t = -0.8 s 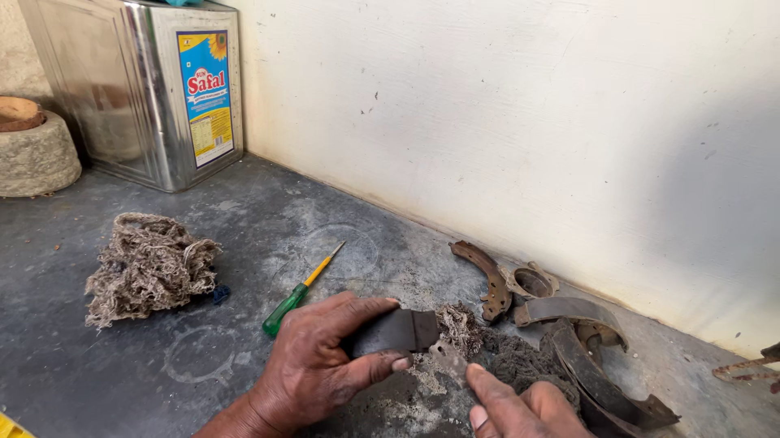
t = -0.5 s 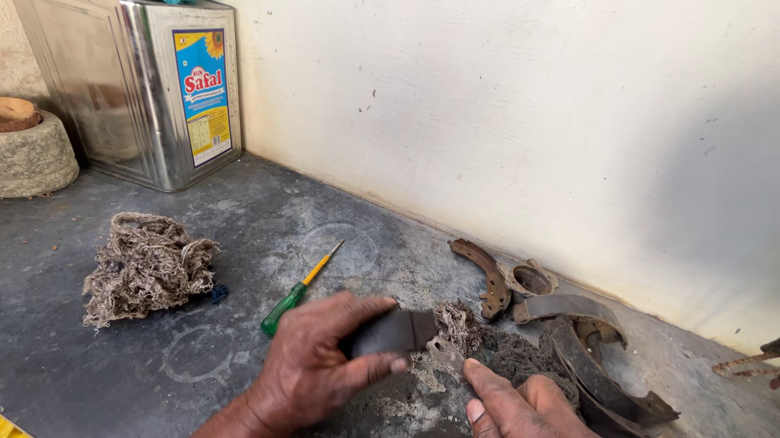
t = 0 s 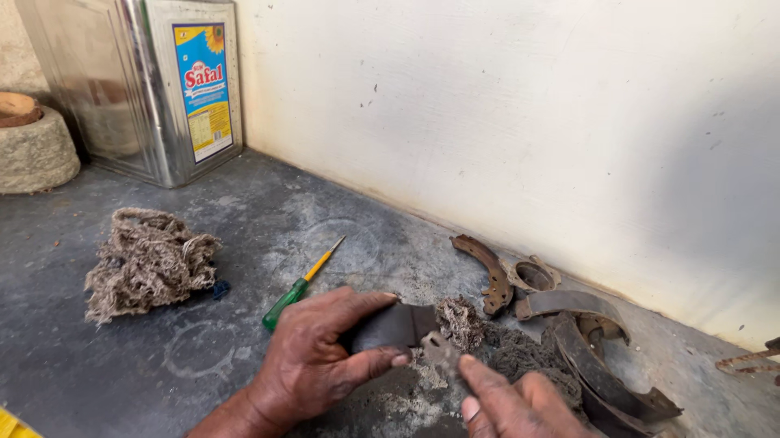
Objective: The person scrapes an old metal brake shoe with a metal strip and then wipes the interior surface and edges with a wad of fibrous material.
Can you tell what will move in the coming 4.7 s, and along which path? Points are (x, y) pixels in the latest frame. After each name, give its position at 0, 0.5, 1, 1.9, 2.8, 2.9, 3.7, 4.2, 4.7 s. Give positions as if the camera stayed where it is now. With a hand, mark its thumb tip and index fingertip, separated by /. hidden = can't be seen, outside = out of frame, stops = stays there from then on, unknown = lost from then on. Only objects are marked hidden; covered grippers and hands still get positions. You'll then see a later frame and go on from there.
dark curved brake shoe: (390, 327) (348, 277) (321, 294) (320, 298) (348, 354) (345, 355) (261, 296) (233, 285) (214, 286)
flat metal strip: (444, 355) (445, 367) (429, 369) (490, 426) hidden hidden hidden hidden hidden
small wad of fibrous material: (458, 322) (458, 322) (458, 322) (458, 322) (284, 287) (295, 292) (370, 326) (418, 287) (400, 291)
left hand: (403, 364)/(387, 298) (364, 284)/(344, 266) (276, 247)/(329, 260) (274, 239)/(319, 257) (331, 293)/(352, 279) (330, 296)/(353, 280) (235, 249)/(263, 253) (198, 248)/(226, 240) (186, 245)/(205, 248)
right hand: (475, 399)/(478, 364) (470, 398)/(473, 363) (455, 404)/(464, 374) outside/(513, 406) (294, 286)/(304, 255) (315, 285)/(329, 264) (386, 324)/(392, 314) (426, 295)/(435, 281) (406, 294)/(416, 278)

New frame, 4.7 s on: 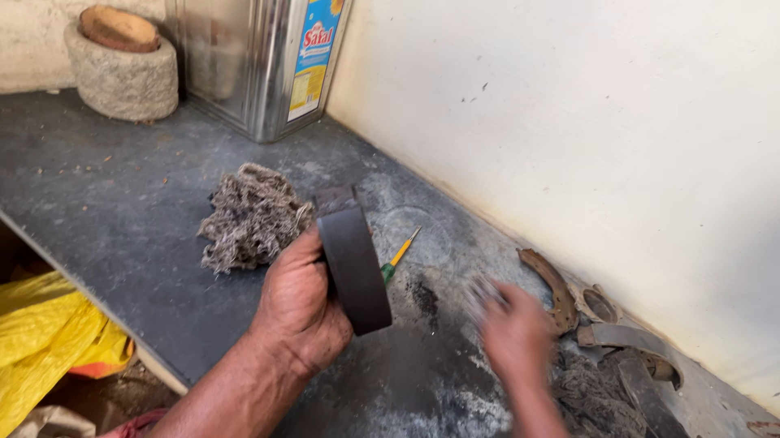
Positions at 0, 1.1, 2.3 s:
small wad of fibrous material: (487, 296) hidden (474, 271)
right hand: (488, 299)/(495, 284) (410, 335)/(390, 329) (477, 282)/(483, 266)

